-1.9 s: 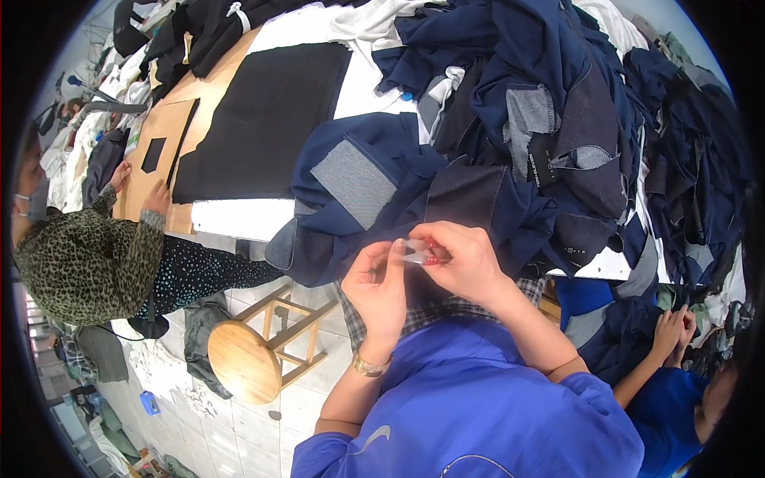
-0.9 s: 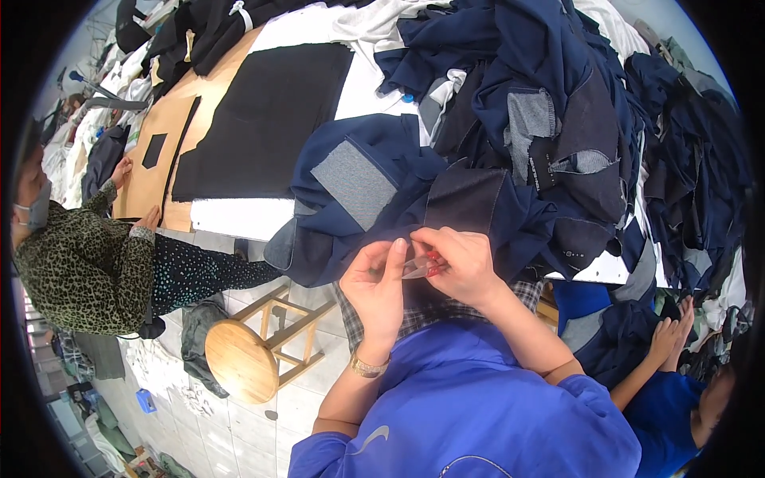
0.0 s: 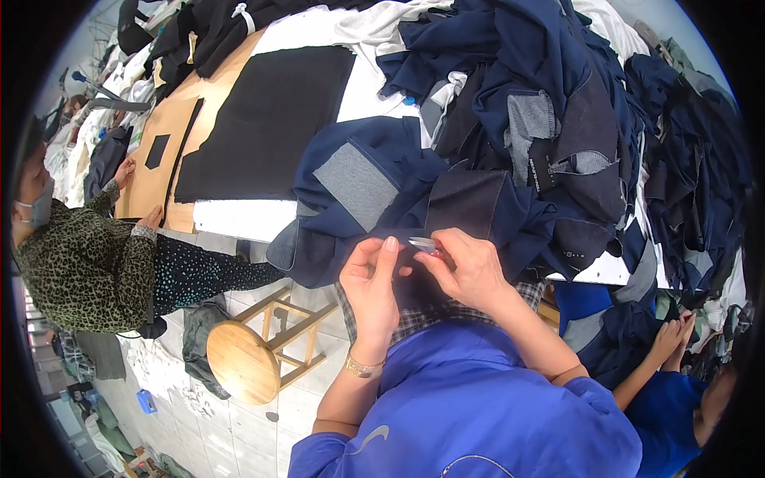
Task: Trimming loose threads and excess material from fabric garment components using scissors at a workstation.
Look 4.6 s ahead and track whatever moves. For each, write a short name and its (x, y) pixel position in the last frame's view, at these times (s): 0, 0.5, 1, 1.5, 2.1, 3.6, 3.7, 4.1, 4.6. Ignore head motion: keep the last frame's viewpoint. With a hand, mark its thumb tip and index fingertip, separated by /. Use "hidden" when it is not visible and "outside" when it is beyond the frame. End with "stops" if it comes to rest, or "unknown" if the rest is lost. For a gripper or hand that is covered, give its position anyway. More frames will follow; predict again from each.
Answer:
red-handled thread snips: (429, 247) (428, 248) (426, 250) (427, 249) (424, 249) (461, 220) (461, 220) (464, 216) (640, 266)
navy garment with grey patch: (388, 212) (388, 212) (388, 212) (388, 211) (388, 212) (395, 213) (395, 213) (394, 213) (447, 246)
left hand: (388, 242)/(388, 242) (390, 244)/(389, 243) (390, 246)/(389, 244) (400, 249)/(388, 237) (404, 249)/(391, 234) (412, 239)/(412, 228) (410, 237)/(411, 229) (399, 232)/(412, 237) (400, 302)/(376, 219)
right hand: (420, 259)/(437, 245) (419, 260)/(436, 244) (419, 261)/(436, 248) (420, 261)/(436, 247) (420, 258)/(436, 245) (444, 229)/(441, 236) (444, 229)/(441, 236) (445, 223)/(444, 234) (647, 300)/(619, 308)

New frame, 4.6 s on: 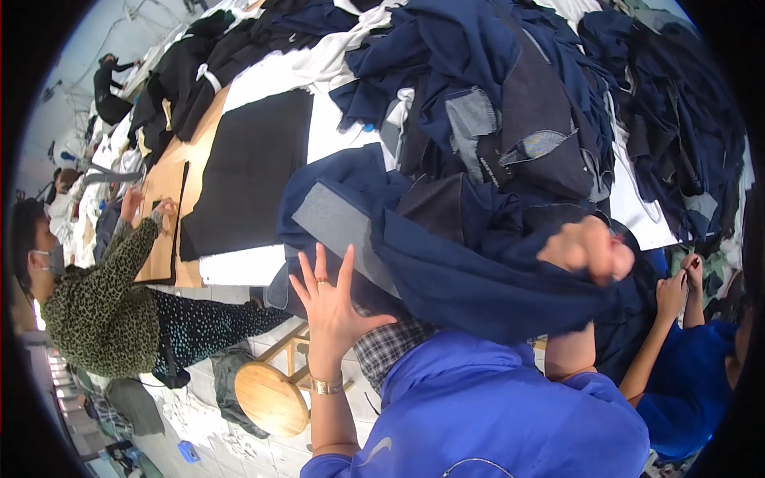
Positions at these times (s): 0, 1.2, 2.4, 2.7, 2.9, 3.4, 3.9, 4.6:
red-handled thread snips: (616, 239) (580, 269) (596, 234) (610, 237) (608, 231) (646, 218) (495, 183) (482, 197)
navy garment with grey patch: (436, 257) (435, 107) (694, 110) stops
navy garment with dark panels: hidden hidden (532, 77) (532, 77) (521, 83) (394, 158) (357, 247) (353, 214)
right hand: (629, 275)/(601, 289) (575, 261)/(554, 268) (571, 232)/(566, 235) (584, 228)/(576, 229) (583, 224)/(574, 225) (616, 197)/(607, 198) (455, 188)/(450, 189) (450, 210)/(447, 210)

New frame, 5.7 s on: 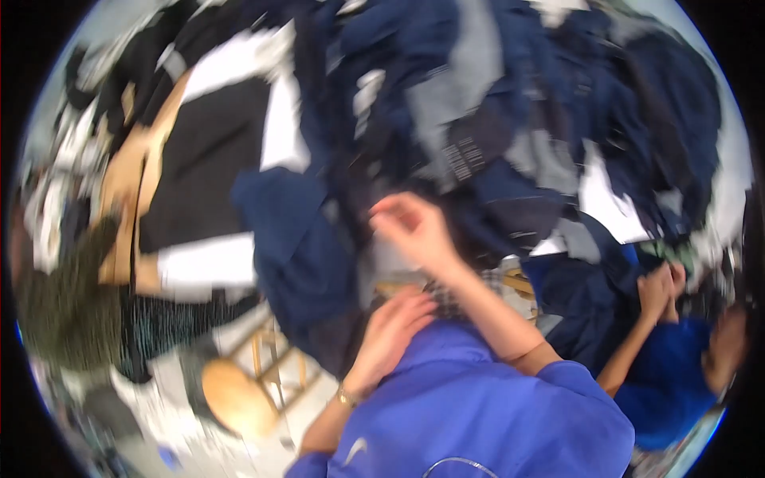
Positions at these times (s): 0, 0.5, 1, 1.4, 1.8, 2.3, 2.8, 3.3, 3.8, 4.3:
red-handled thread snips: hidden (370, 256) (390, 195) (369, 178) (357, 101) (524, 61) (490, 139) (444, 154) (382, 177) (409, 186)
navy garment with dark panels: (305, 245) (297, 273) (311, 263) (300, 245) (252, 263) (327, 217) (324, 236) (309, 245) (307, 252) (317, 245)
left hand: (402, 302)/(416, 292) (329, 295)/(312, 295) (261, 276)/(263, 284) (349, 275)/(324, 266) (251, 129)/(251, 123) (323, 199)/(312, 172) (271, 224)/(273, 236) (274, 245)/(275, 245) (338, 239)/(319, 222) (348, 248)/(337, 246)
right hand: (375, 221)/(375, 214) (343, 263)/(351, 256) (355, 207)/(365, 215) (333, 186)/(341, 194) (288, 140)/(308, 86) (502, 45)/(485, 77) (458, 132)/(458, 117) (367, 214)/(371, 203) (348, 195)/(364, 214) (377, 197)/(381, 213)

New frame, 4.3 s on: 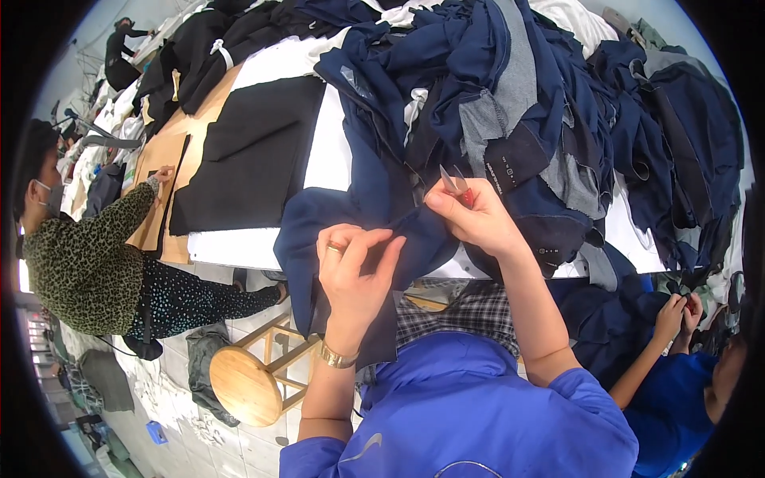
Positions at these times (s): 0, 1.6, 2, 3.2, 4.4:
red-handled thread snips: (459, 190) (423, 202) (407, 239) (408, 239) (409, 246)
left hand: (393, 240)/(385, 236) (378, 242)/(387, 233) (376, 243)/(387, 234) (390, 251)/(395, 237) unknown
right hand: (429, 196)/(430, 212) (426, 216)/(411, 205) (414, 252)/(396, 230) (420, 241)/(398, 215) (420, 238)/(398, 223)

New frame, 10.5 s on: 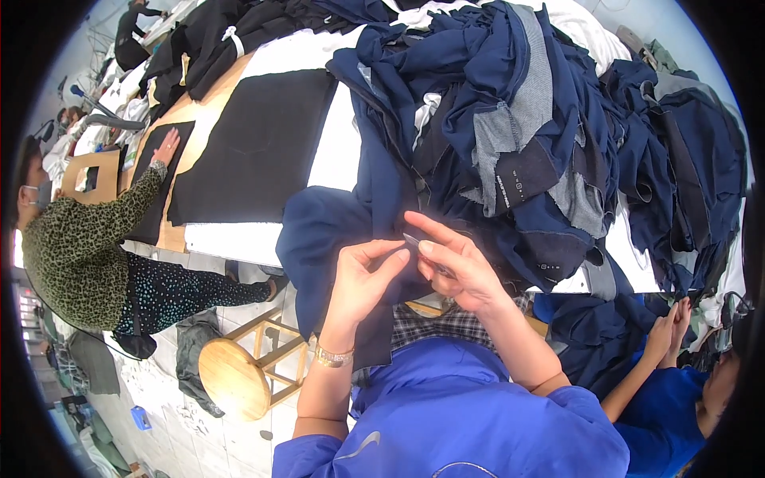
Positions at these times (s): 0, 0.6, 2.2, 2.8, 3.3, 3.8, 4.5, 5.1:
red-handled thread snips: (416, 243) (413, 249) (412, 244) (413, 236) (440, 248) (433, 228) (435, 242) (445, 220)
right hand: (426, 245)/(409, 221) (424, 249)/(407, 226) (422, 248)/(408, 220) (426, 241)/(410, 219) (418, 246)/(418, 227) (425, 231)/(428, 218) (414, 238)/(413, 227) (428, 223)/(428, 219)

